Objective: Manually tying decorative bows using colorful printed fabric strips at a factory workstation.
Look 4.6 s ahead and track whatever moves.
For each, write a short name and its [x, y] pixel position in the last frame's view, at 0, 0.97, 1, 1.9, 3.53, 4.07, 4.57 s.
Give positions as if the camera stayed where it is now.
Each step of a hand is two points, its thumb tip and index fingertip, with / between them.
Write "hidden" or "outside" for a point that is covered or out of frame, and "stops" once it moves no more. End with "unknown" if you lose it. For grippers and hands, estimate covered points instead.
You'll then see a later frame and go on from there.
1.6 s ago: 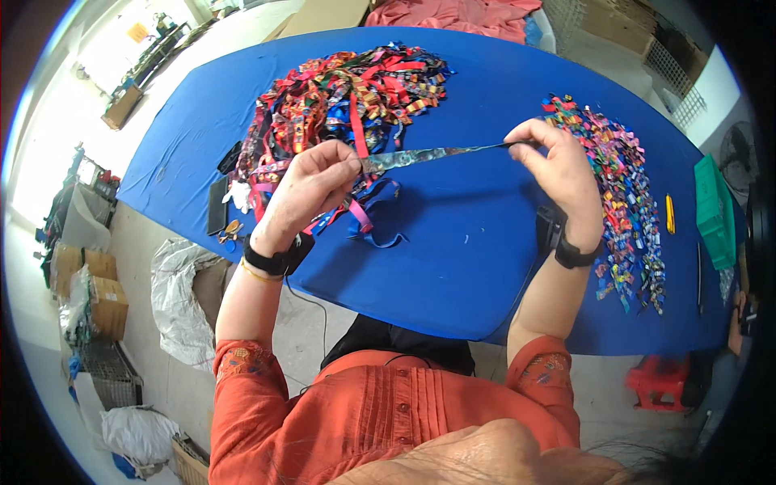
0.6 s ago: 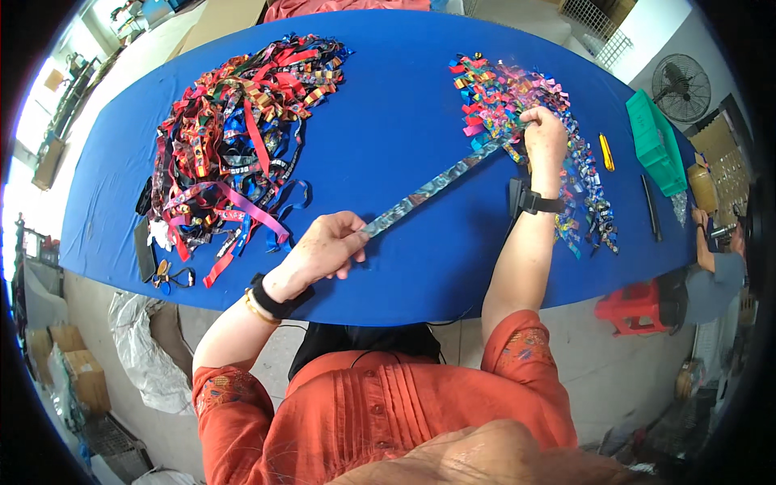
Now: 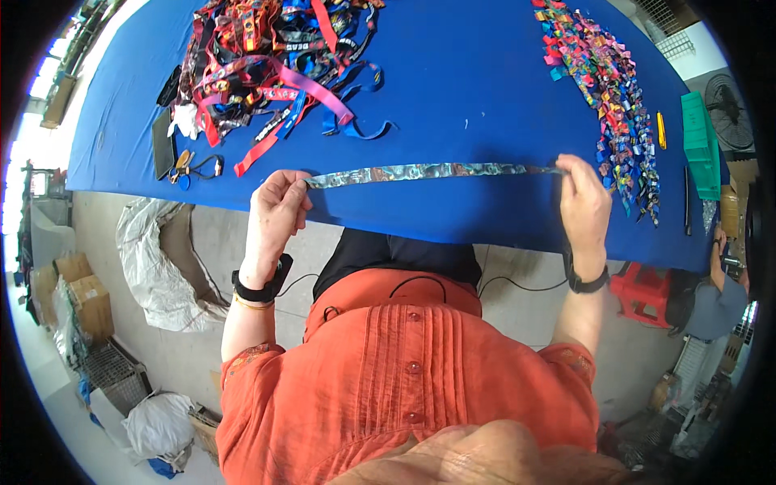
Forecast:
dark green patterned fabric strip: [436, 170] [440, 201] [449, 202] [426, 207] [425, 207] [419, 203] [427, 203]
left hand: [303, 181]/[307, 184] [316, 190]/[304, 169] [329, 194]/[317, 169] [339, 215]/[309, 169] [338, 216]/[308, 169] [339, 217]/[299, 170] [331, 215]/[290, 170]
right hand: [569, 172]/[564, 163] [548, 239]/[555, 221] [533, 239]/[541, 220] [512, 219]/[542, 196] [540, 204]/[567, 189] [544, 202]/[568, 186] [548, 205]/[563, 182]

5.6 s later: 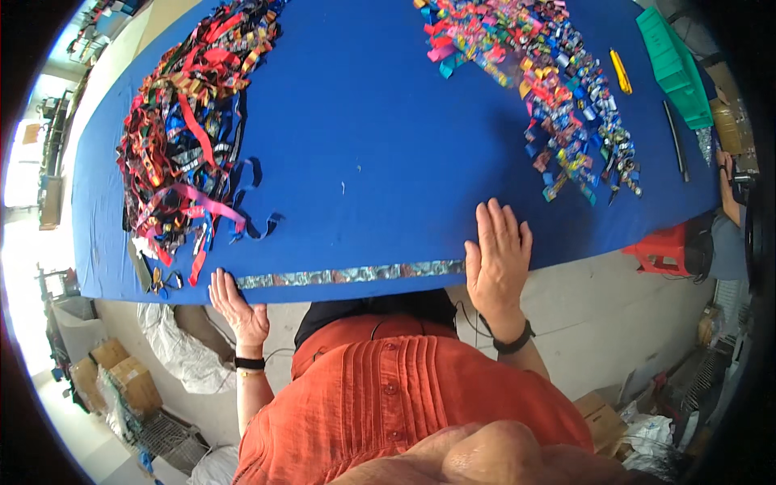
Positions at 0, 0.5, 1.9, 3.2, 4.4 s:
left hand: [263, 302]/[225, 273] [265, 305]/[227, 276] [274, 300]/[234, 272] [319, 297]/[291, 258] [283, 298]/[245, 263]
right hand: [470, 244]/[484, 207] [473, 246]/[484, 208] [484, 238]/[492, 206] [415, 279]/[400, 229] [459, 265]/[445, 213]

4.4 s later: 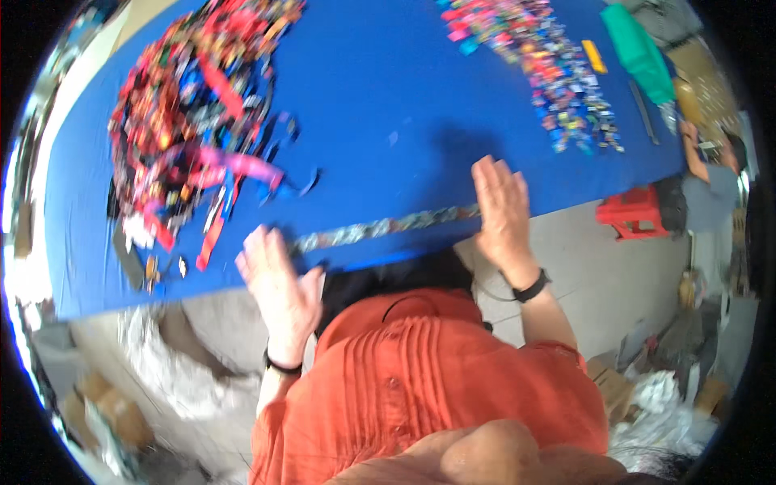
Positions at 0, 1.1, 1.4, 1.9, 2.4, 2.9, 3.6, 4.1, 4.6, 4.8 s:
dark green patterned fabric strip: [388, 227] [370, 232] [374, 228] [388, 227] [389, 227] [380, 230] [392, 240] [393, 240] [382, 241] [381, 242]
left hand: [314, 273]/[274, 233] [354, 275]/[316, 232] [321, 274]/[275, 239] [298, 276]/[268, 246] [261, 274]/[244, 257] [258, 261]/[252, 260] [257, 267]/[251, 270] [248, 273]/[244, 271] stops
right hand: [487, 218]/[479, 164] [413, 258]/[393, 204] [452, 238]/[440, 181] [497, 225]/[492, 172] [500, 213]/[511, 197] [507, 205]/[516, 203] [512, 212]/[521, 213] [511, 209]/[520, 208] [520, 206]/[525, 206] [519, 206]/[525, 205]

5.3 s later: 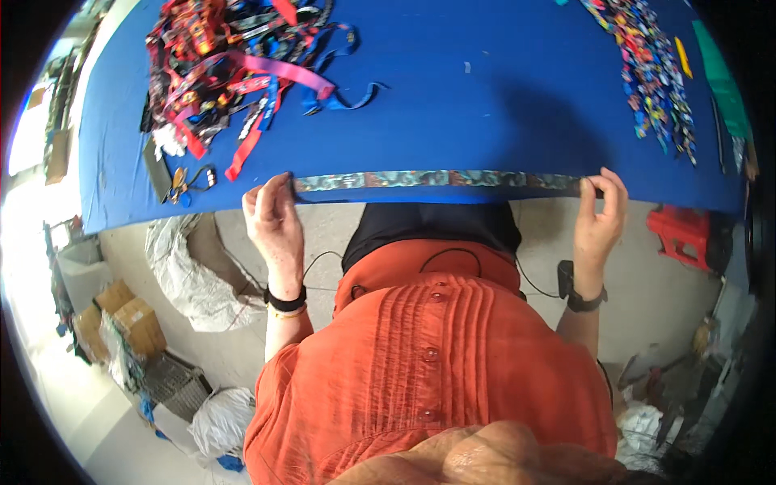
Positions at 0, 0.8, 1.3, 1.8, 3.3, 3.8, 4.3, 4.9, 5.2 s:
dark green patterned fabric strip: [439, 178] [453, 178] [444, 177] [436, 177] [433, 178] [400, 184] [398, 163] [404, 143] [406, 129]
left hand: [282, 191]/[282, 180] [279, 189]/[278, 181] [283, 192]/[281, 182] [358, 204]/[359, 173] [369, 199]/[366, 177] [366, 197]/[368, 181] [375, 175]/[374, 161] [386, 144]/[397, 147] [387, 134]/[397, 131]
right hand: [586, 180]/[595, 180] [584, 182]/[592, 179] [588, 182]/[592, 176] [543, 193]/[547, 167] [506, 200]/[510, 162] [419, 206]/[409, 171] [408, 181]/[406, 159] [410, 157]/[411, 152] [408, 142]/[414, 134]

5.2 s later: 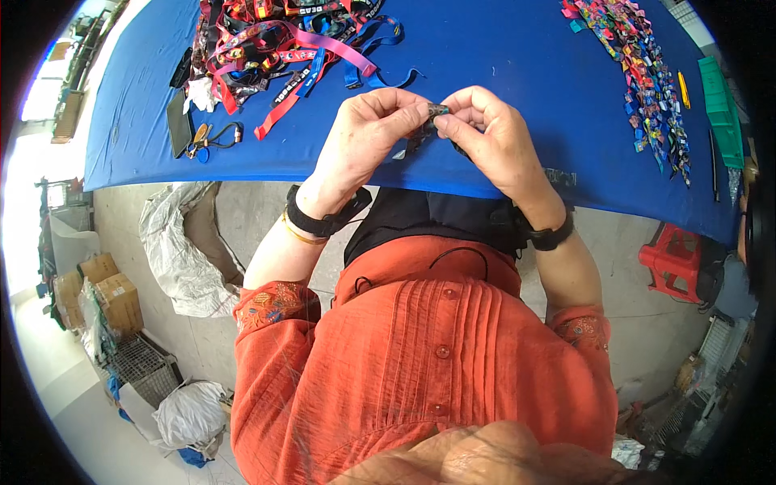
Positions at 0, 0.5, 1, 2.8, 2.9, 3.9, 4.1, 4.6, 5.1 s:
dark green patterned fabric strip: [438, 112] [433, 115] [442, 143] [459, 105] [454, 101] outside outside outside outside
left hand: [425, 107]/[431, 111] [425, 113]/[430, 118] [412, 110]/[414, 107] [450, 89]/[440, 87] [448, 79]/[438, 82] outside outside outside outside
right hand: [439, 122]/[444, 117] [435, 123]/[439, 115] [515, 111]/[511, 105] [485, 108]/[469, 80] [482, 84]/[468, 68] outside outside outside outside

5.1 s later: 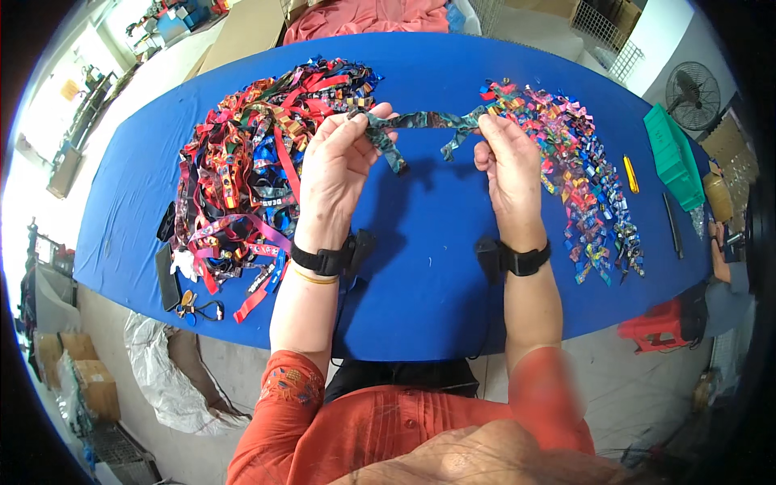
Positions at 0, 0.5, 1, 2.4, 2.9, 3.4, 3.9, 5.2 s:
dark green patterned fabric strip: [422, 120] [415, 132] [418, 134] [417, 185] [426, 175] [417, 175] [420, 173] [402, 179]
left hand: [357, 115]/[360, 116] [356, 118]/[361, 119] [354, 123]/[360, 122] [378, 132]/[376, 127] [414, 159]/[417, 145] [414, 153]/[410, 149] [413, 157]/[409, 151] [400, 161]/[388, 160]
right hand: [485, 118]/[478, 119] [480, 119]/[475, 118] [492, 119]/[482, 117] [443, 140]/[439, 133] [435, 145]/[428, 139] [431, 149]/[425, 141] [435, 146]/[426, 156] [421, 171]/[419, 164]

